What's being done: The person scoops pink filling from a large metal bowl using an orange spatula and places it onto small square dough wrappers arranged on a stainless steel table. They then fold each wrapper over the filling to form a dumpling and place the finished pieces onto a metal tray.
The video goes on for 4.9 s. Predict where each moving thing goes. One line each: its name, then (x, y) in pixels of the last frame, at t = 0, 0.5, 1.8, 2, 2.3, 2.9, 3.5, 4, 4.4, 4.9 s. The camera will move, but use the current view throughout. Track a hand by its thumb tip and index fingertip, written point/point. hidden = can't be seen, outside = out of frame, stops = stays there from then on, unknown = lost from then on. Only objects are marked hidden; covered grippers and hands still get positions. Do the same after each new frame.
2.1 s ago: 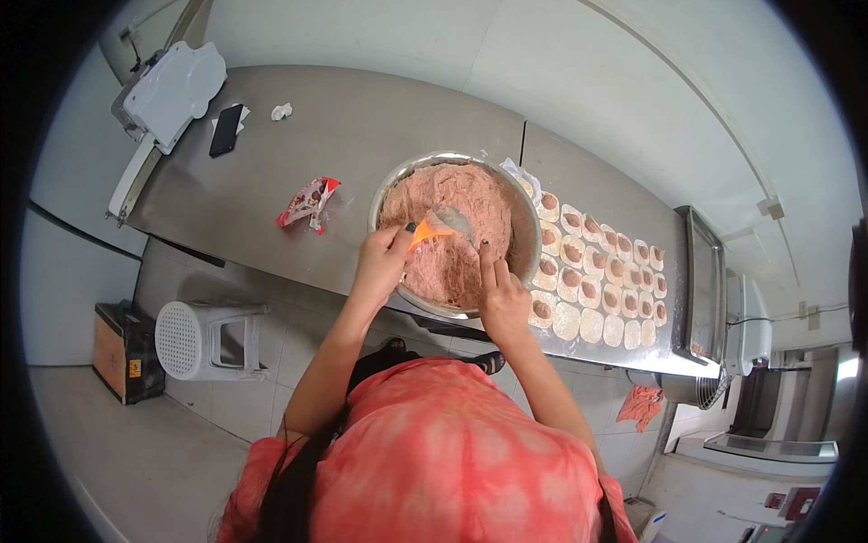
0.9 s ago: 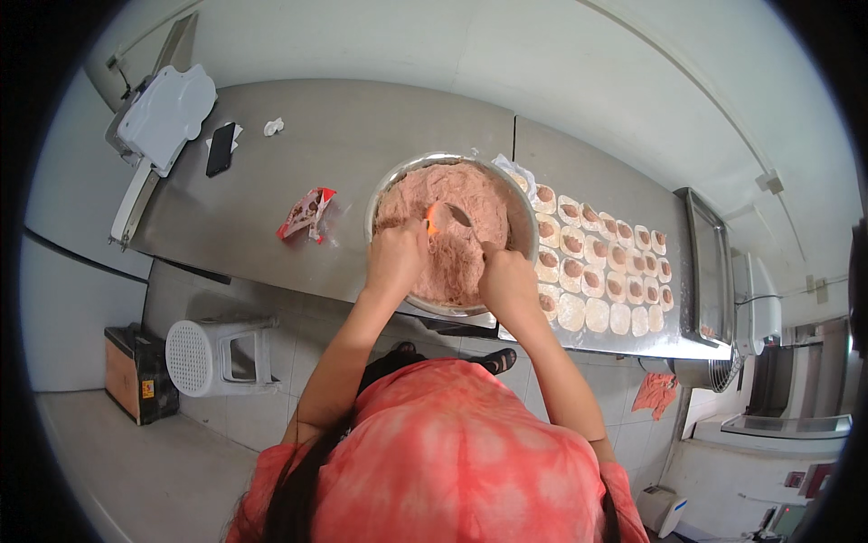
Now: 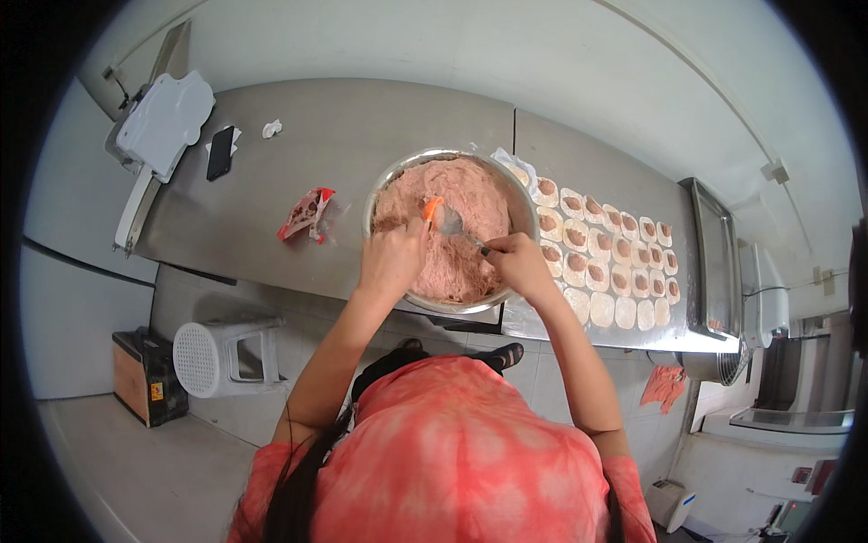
orange plastic measuring scoop: (431, 209) (421, 226) (384, 221) (377, 218) (376, 217) (385, 216) (416, 229) (422, 224) (427, 233) (432, 235)
metal spoon: (456, 227) (645, 235) (450, 217) (430, 223) (396, 242) (427, 279) (448, 223) (456, 218) (453, 223) (457, 226)
left hand: (426, 230)/(413, 235) (406, 236)/(399, 247) (364, 229)/(359, 242) (359, 227)/(355, 241) (356, 225)/(354, 240) (365, 226)/(363, 241) (398, 223)/(405, 245) (405, 220)/(410, 243) (410, 229)/(414, 253) (413, 233)/(419, 251)
right hand: (488, 255)/(489, 247) (643, 294)/(642, 277) (488, 245)/(486, 235) (464, 262)/(465, 244) (429, 278)/(432, 266) (481, 305)/(471, 292) (493, 266)/(473, 231) (499, 273)/(487, 232) (500, 273)/(481, 235) (492, 285)/(490, 243)

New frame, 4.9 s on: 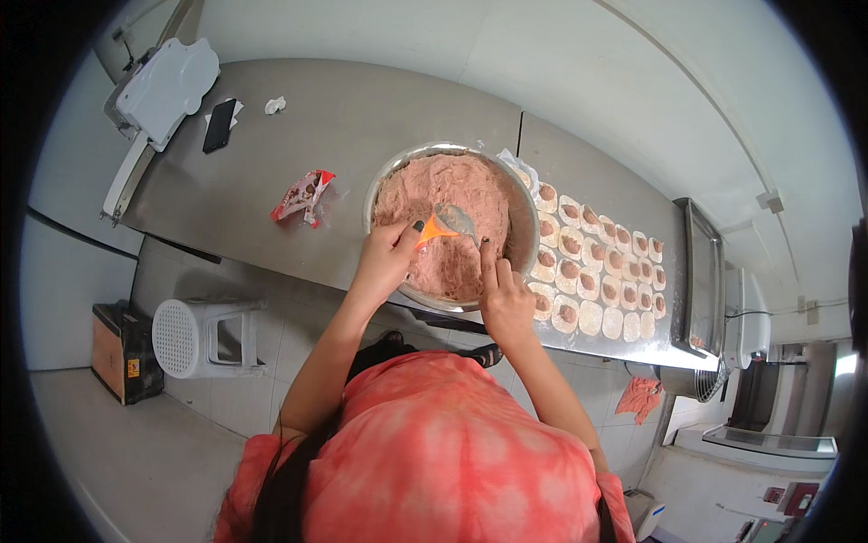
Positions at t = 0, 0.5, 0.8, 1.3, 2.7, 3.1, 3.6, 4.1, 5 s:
orange plastic measuring scoop: (434, 229) (410, 219) (431, 219) (439, 211) (420, 218) (428, 227) (438, 256) (426, 241) (389, 209)
metal spoon: (460, 223) (455, 219) (455, 204) (467, 211) (686, 276) (646, 302) (468, 251) (463, 236) (448, 211)
left hand: (416, 225)/(419, 244) (383, 223)/(394, 242) (410, 227)/(403, 237) (428, 220)/(417, 229) (400, 229)/(393, 233) (407, 230)/(398, 236) (417, 244)/(404, 251) (395, 237)/(391, 257) (367, 217)/(366, 232)
right hand: (489, 285)/(492, 242) (488, 269)/(480, 233) (485, 246)/(476, 227) (489, 265)/(486, 244) (665, 328)/(672, 314) (629, 343)/(633, 332) (505, 273)/(491, 256) (506, 268)/(492, 251) (484, 241)/(484, 227)

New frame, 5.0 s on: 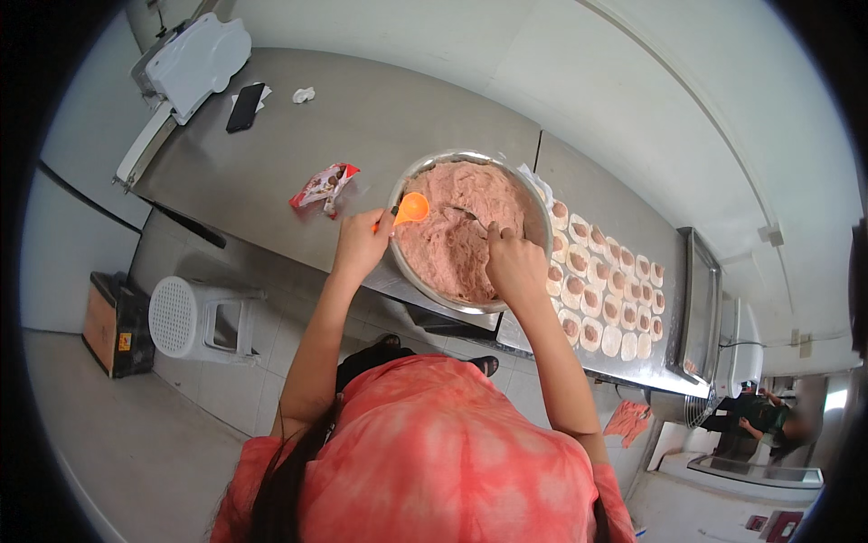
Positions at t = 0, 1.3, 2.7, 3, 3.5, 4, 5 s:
orange plastic measuring scoop: (412, 208) (410, 201) (439, 221) (444, 226) (447, 215) (437, 212) (420, 220)
metal spoon: (468, 216) (440, 263) (477, 235) (475, 222) (493, 213) (477, 232) (447, 266)
left hand: (390, 213)/(387, 227) (390, 209)/(384, 229) (423, 219)/(419, 240) (429, 222)/(427, 246) (426, 215)/(420, 233) (414, 213)/(421, 229) (404, 221)/(396, 233)
right hand: (500, 247)/(501, 235) (472, 293)/(463, 269) (509, 289)/(502, 250) (506, 284)/(502, 239) (513, 272)/(508, 244) (489, 269)/(482, 260) (490, 304)/(476, 287)

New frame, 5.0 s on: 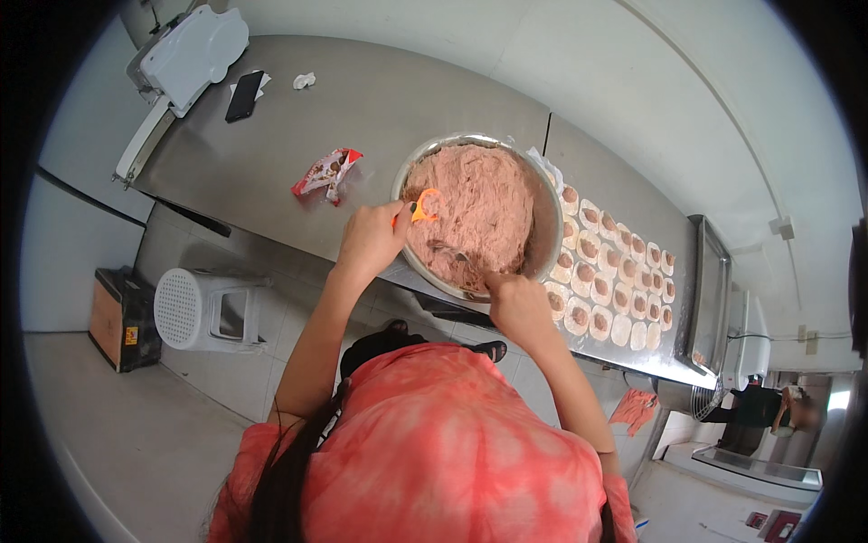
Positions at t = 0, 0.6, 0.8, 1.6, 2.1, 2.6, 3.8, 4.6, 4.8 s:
orange plastic measuring scoop: (425, 206) (415, 202) (431, 208) (451, 195) (452, 215) (451, 214) (435, 185) (445, 172) (455, 178)
metal spoon: (453, 254) (472, 267) (475, 209) (488, 202) (481, 213) (474, 212) (484, 191) (495, 193) (483, 187)
left hand: (408, 208)/(400, 221) (398, 204)/(392, 220) (410, 206)/(410, 225) (430, 197)/(423, 215) (435, 208)/(435, 233) (435, 209)/(433, 234) (408, 194)/(408, 210) (439, 184)/(425, 192) (447, 193)/(432, 199)
right hand: (498, 293)/(484, 275) (510, 291)/(492, 283) (507, 261)/(497, 233) (495, 252)/(492, 233) (516, 274)/(510, 232) (507, 277)/(505, 235) (508, 244)/(503, 223) (517, 250)/(510, 229) (506, 243)/(500, 220)

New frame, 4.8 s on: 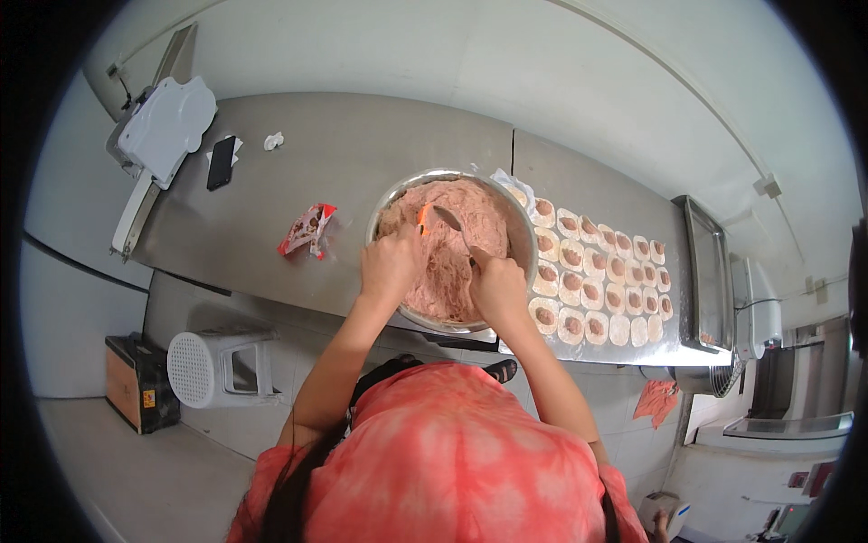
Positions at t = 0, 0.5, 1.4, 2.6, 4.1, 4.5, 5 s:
orange plastic measuring scoop: (423, 217) (435, 224) (421, 233) (411, 244) (395, 234) (416, 249) (421, 242)
metal spoon: (450, 221) (457, 238) (660, 325) (468, 277) (446, 279) (445, 239) (453, 238)
left hand: (418, 233)/(405, 241) (426, 244)/(415, 250) (402, 237)/(393, 246) (388, 247)/(384, 263) (373, 249)/(377, 269) (396, 248)/(400, 270) (403, 241)/(408, 261)
right hand: (482, 271)/(473, 250) (488, 274)/(481, 257) (640, 365)/(649, 354) (515, 291)/(503, 277) (488, 298)/(473, 285) (493, 284)/(476, 248) (498, 295)/(486, 256)

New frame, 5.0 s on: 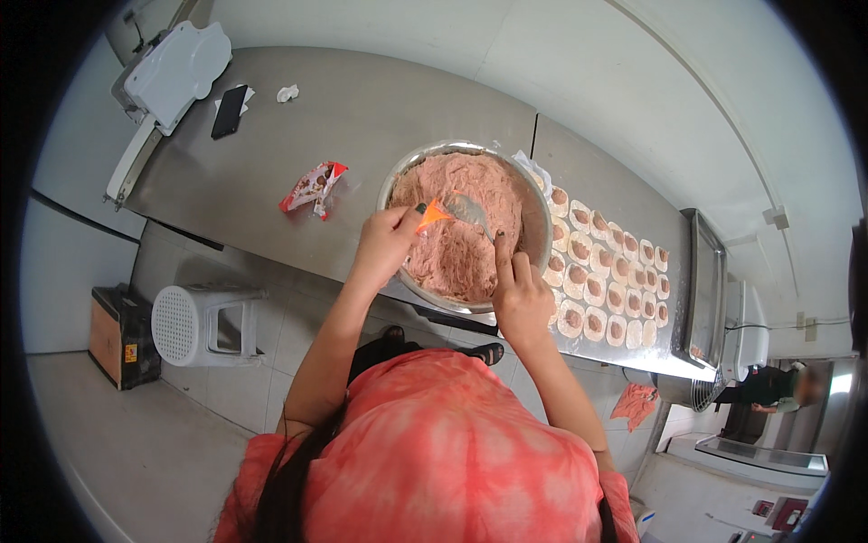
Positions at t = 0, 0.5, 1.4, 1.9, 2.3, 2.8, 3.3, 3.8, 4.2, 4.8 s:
orange plastic measuring scoop: (435, 213) (443, 223) (449, 229) (450, 227) (441, 208) (477, 228) (442, 203) (443, 221) (447, 210) (445, 214)
metal spoon: (471, 213) (479, 210) (474, 217) (478, 219) (475, 226) (479, 212) (494, 214) (471, 217) (501, 215) (473, 219)
left hand: (418, 209)/(419, 231) (428, 218)/(428, 241) (433, 223)/(429, 249) (432, 221)/(431, 247) (413, 213)/(420, 236) (461, 239)/(445, 244) (429, 205)/(421, 217) (426, 217)/(423, 239) (422, 210)/(412, 226) (433, 215)/(422, 226)
right hand: (509, 279)/(503, 237) (514, 273)/(514, 232) (512, 282)/(511, 240) (509, 288)/(512, 245) (506, 281)/(502, 245) (508, 267)/(503, 247) (515, 274)/(513, 247) (499, 281)/(500, 243) (521, 271)/(519, 251) (505, 282)/(507, 248)

